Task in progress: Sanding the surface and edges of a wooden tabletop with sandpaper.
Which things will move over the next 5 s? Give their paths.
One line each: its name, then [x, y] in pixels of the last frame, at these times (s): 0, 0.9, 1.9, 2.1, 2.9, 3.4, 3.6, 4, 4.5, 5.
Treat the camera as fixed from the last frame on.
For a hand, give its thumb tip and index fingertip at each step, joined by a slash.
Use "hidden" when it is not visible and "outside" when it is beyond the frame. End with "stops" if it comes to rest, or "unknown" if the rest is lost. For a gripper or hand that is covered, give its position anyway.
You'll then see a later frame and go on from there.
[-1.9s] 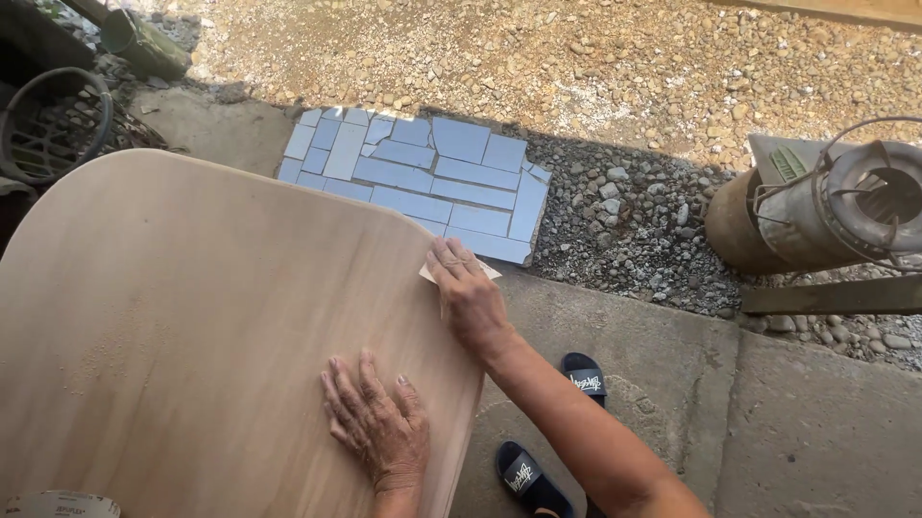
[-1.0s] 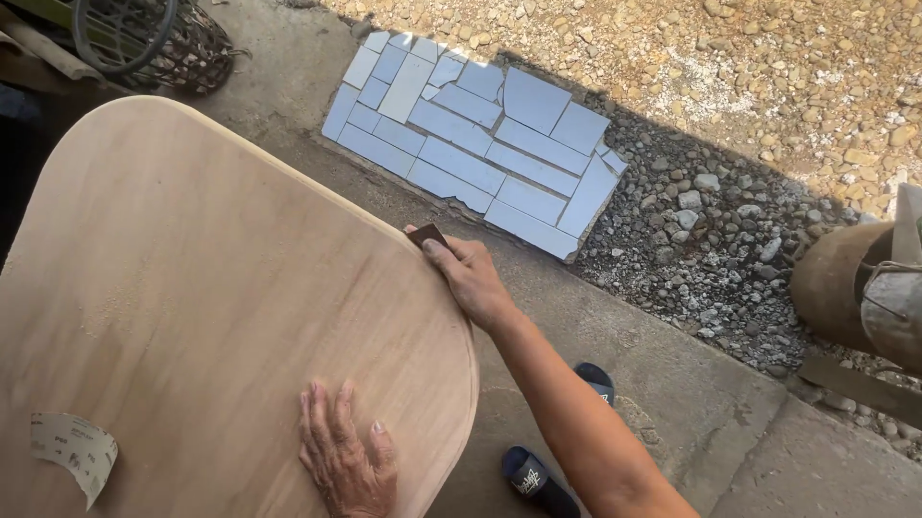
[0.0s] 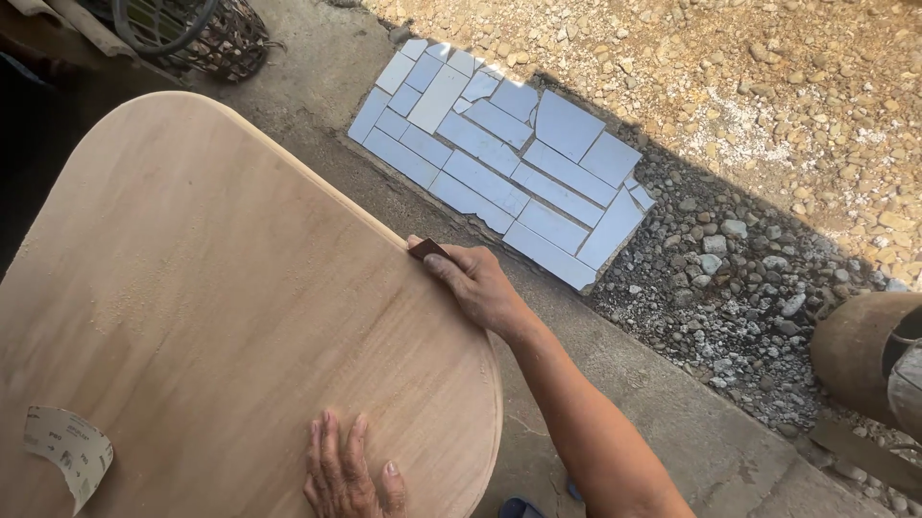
folded brown sandpaper piece: [429, 252] [444, 322] [480, 407] [424, 291] [384, 238] [376, 249] [444, 300] [339, 228] [326, 221] [399, 321]
left hand: [388, 461]/[356, 418] [391, 461]/[359, 419] [412, 461]/[369, 418] [416, 463]/[374, 420] [440, 451]/[386, 418] [424, 350]/[365, 336] [429, 349]/[369, 335] [429, 349]/[369, 337] [435, 355]/[368, 345] [369, 379]/[333, 376]
right hand: [436, 271]/[420, 255] [464, 340]/[442, 300] [498, 424]/[465, 386] [412, 311]/[417, 258] [390, 250]/[375, 223] [382, 264]/[366, 237] [458, 316]/[430, 286] [356, 243]/[332, 217] [348, 229]/[317, 206] [420, 331]/[384, 329]

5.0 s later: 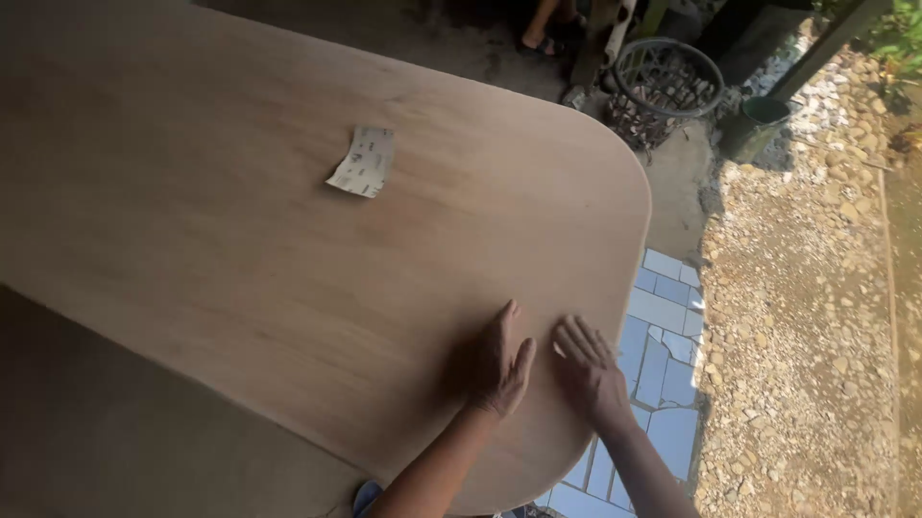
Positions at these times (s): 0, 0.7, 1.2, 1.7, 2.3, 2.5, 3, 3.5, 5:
folded brown sandpaper piece: [568, 345] [434, 309] [194, 279] [224, 308] [232, 321] [160, 298] [244, 411] [290, 450] [289, 402]
left hand: [532, 341]/[512, 304] [195, 272]/[144, 273] [237, 394]/[240, 375] outside outside outside [249, 403]/[266, 393] [195, 502]/[204, 487] outside
right hand: [564, 365]/[556, 334] [436, 316]/[420, 309] [199, 305]/[170, 294] [219, 327]/[206, 318] [231, 339]/[219, 334] [155, 314]/[147, 310] [230, 437]/[207, 403] [281, 427]/[289, 422] [268, 381]/[280, 375]

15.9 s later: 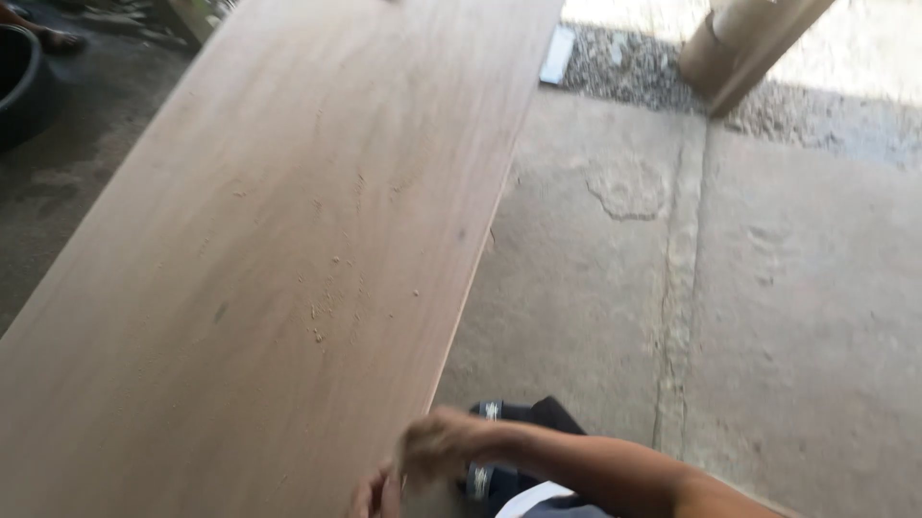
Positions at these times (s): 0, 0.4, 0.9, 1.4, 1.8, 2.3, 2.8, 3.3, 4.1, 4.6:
folded brown sandpaper piece: [419, 449] [513, 316] [500, 309] [502, 294] [510, 268] [507, 290] [513, 274] [515, 265] [509, 286] [504, 265]
right hand: [419, 442]/[410, 447] [508, 299]/[509, 300] [496, 292]/[496, 296] [497, 272]/[500, 275] [504, 254]/[506, 258] [505, 258]/[510, 262] [507, 257]/[511, 259] [511, 243]/[514, 247] [507, 263]/[506, 267] [502, 241]/[506, 247]

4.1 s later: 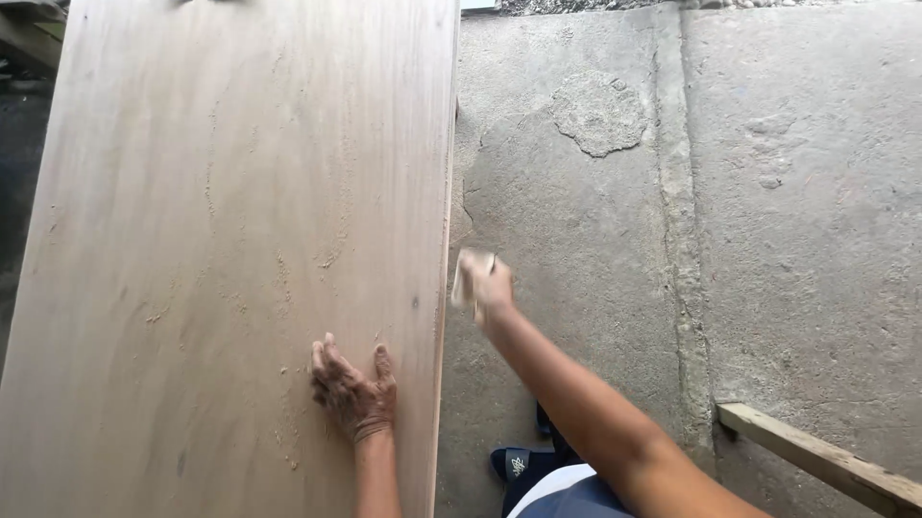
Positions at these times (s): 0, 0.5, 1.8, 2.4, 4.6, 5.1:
folded brown sandpaper piece: [471, 278] [457, 260] [460, 177] [460, 163] [501, 234] [491, 274]
right hand: [461, 253]/[463, 254] [445, 234]/[453, 236] [448, 162]/[453, 159] [447, 147]/[453, 146] [489, 215]/[492, 221] [481, 241]/[486, 245]

